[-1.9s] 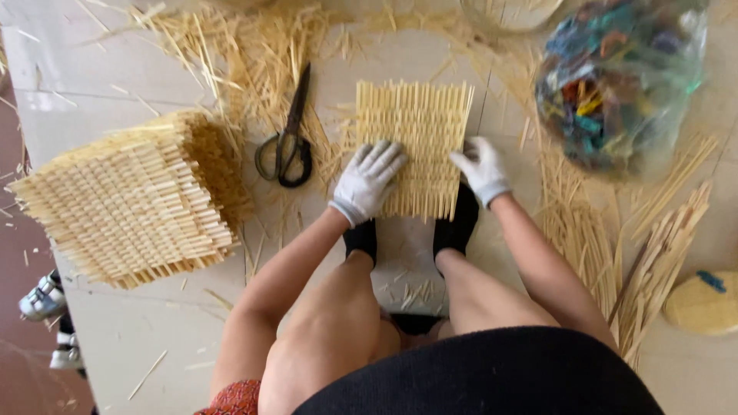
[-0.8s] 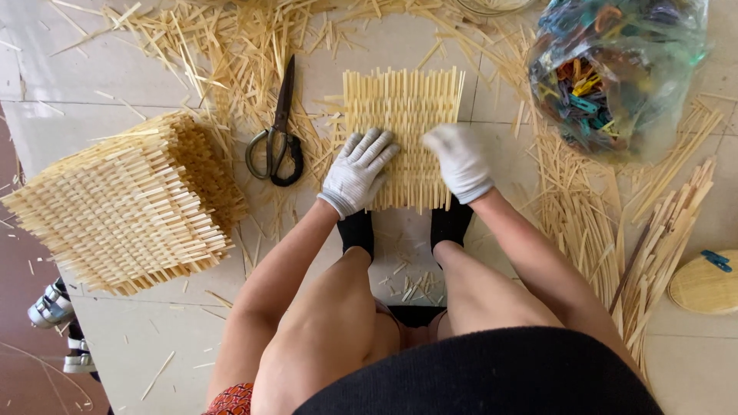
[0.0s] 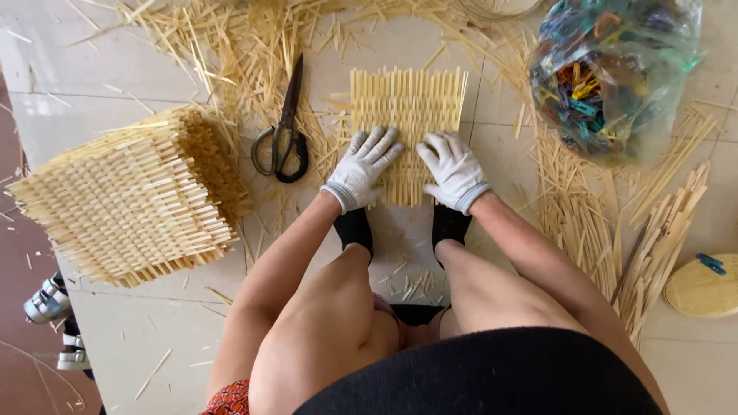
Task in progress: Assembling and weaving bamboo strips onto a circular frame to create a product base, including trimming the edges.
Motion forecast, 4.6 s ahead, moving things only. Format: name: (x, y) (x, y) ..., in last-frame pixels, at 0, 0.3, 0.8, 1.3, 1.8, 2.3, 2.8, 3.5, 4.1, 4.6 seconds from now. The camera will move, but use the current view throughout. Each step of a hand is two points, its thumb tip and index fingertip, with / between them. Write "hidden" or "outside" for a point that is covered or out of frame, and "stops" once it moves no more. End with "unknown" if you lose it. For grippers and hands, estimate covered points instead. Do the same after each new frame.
left hand: (377, 192)/(399, 141) (379, 162)/(394, 133) (380, 136)/(373, 84) (375, 135)/(377, 89) (404, 183)/(399, 129) (401, 180)/(405, 137) (403, 179)/(404, 136) (381, 154)/(382, 129) (380, 152)/(368, 138) (391, 165)/(406, 144)
right hand: (425, 188)/(420, 142) (417, 159)/(418, 111) (423, 161)/(428, 82) (421, 159)/(428, 91) (408, 195)/(420, 122) (407, 186)/(418, 121) (377, 106)/(388, 79) (430, 142)/(457, 129) (437, 149)/(458, 138) (487, 65)/(515, 38)

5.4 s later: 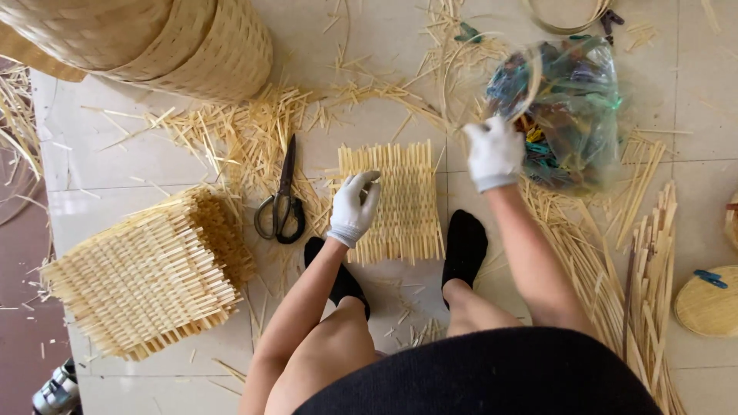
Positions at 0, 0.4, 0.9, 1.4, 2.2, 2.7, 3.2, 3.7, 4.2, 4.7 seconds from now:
woven bamboo mat: (391, 202) (391, 202) (391, 202) (391, 202) (391, 202) (391, 202) (391, 202) (391, 202) (383, 217) (379, 213)
wide bamboo hoop: (494, 81) (552, 50) (552, 55) (385, 177) (386, 194) (386, 191) (387, 192) (391, 202) (387, 217) (383, 212)
thin pale bamboo hoop: hidden (487, 59) (523, 92) (509, 88) stops
thin tan bamboo hoop: hidden (471, 82) (432, 84) stops
left hand: (375, 187)/(377, 177) (375, 189)/(378, 178) (374, 188)/(376, 176) (333, 188)/(316, 155) (341, 196)/(338, 181) (343, 192)/(339, 179) (346, 198)/(341, 176) (350, 209)/(346, 189) (354, 198)/(353, 187) (364, 178)/(367, 165)
right hand: (471, 134)/(462, 132) (513, 115)/(502, 107) (507, 127)/(498, 126) (405, 184)/(406, 165) (420, 183)/(422, 171) (418, 182)/(420, 164) (422, 186)/(424, 170) (426, 192)/(428, 178) (407, 185)/(406, 175) (390, 174)/(392, 161)

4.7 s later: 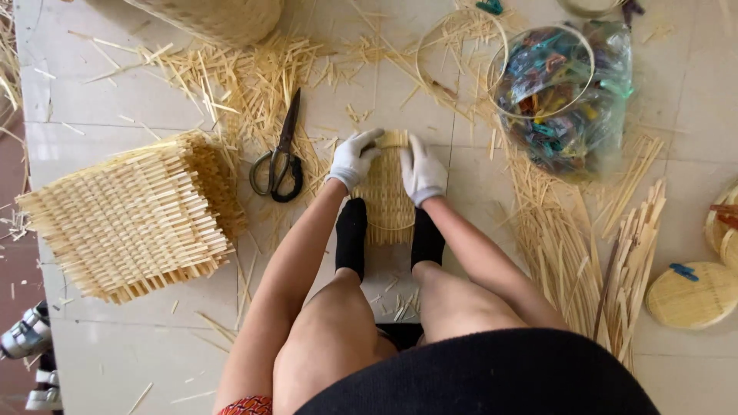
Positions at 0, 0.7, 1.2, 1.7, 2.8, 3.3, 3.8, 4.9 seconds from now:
woven bamboo mat: (390, 187) (390, 191) (394, 198) (395, 187) (405, 180) (398, 182) (394, 190) (394, 193)
left hand: (379, 148)/(383, 134) (377, 148)/(384, 141) (375, 201)/(375, 193) (400, 224)/(404, 230) (386, 152)/(380, 131) (389, 154)/(400, 142) (390, 152)/(397, 144) (370, 165)/(368, 153)
right hand: (407, 147)/(409, 133) (398, 137)/(402, 146) (372, 155)/(371, 146) (341, 168)/(361, 171) (425, 159)/(434, 142) (420, 160)/(411, 144) (405, 143)/(411, 151) (390, 144)/(398, 149)

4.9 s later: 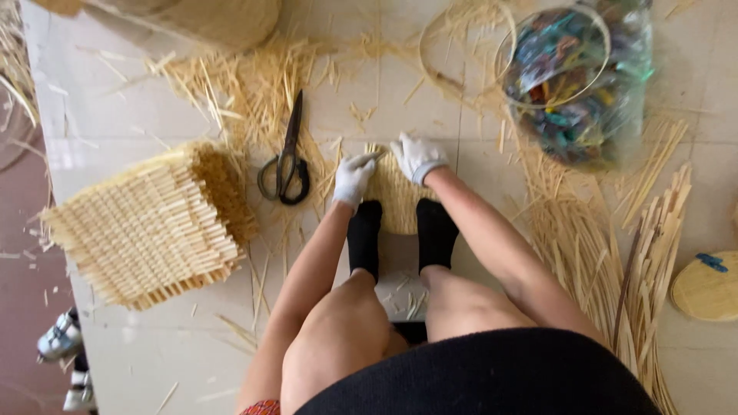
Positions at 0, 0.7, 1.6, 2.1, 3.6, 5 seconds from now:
woven bamboo mat: (397, 190) (409, 191) (412, 167) (408, 136) (411, 115) (409, 148)
wide bamboo hoop: (397, 190) (409, 191) (412, 167) (408, 136) (411, 115) (409, 148)
round wooden mold with block handle: hidden hidden hidden (413, 119) (408, 116) (409, 149)
left hand: (372, 162)/(370, 150) (368, 187)/(370, 182) (377, 161)/(374, 139) (395, 151)/(385, 130) (361, 196)/(362, 187) (312, 185)/(301, 171)
right hand: (391, 141)/(399, 145) (357, 170)/(376, 174) (445, 128)/(446, 131) (434, 143)/(431, 117) (386, 139)/(410, 87) (454, 181)/(431, 169)

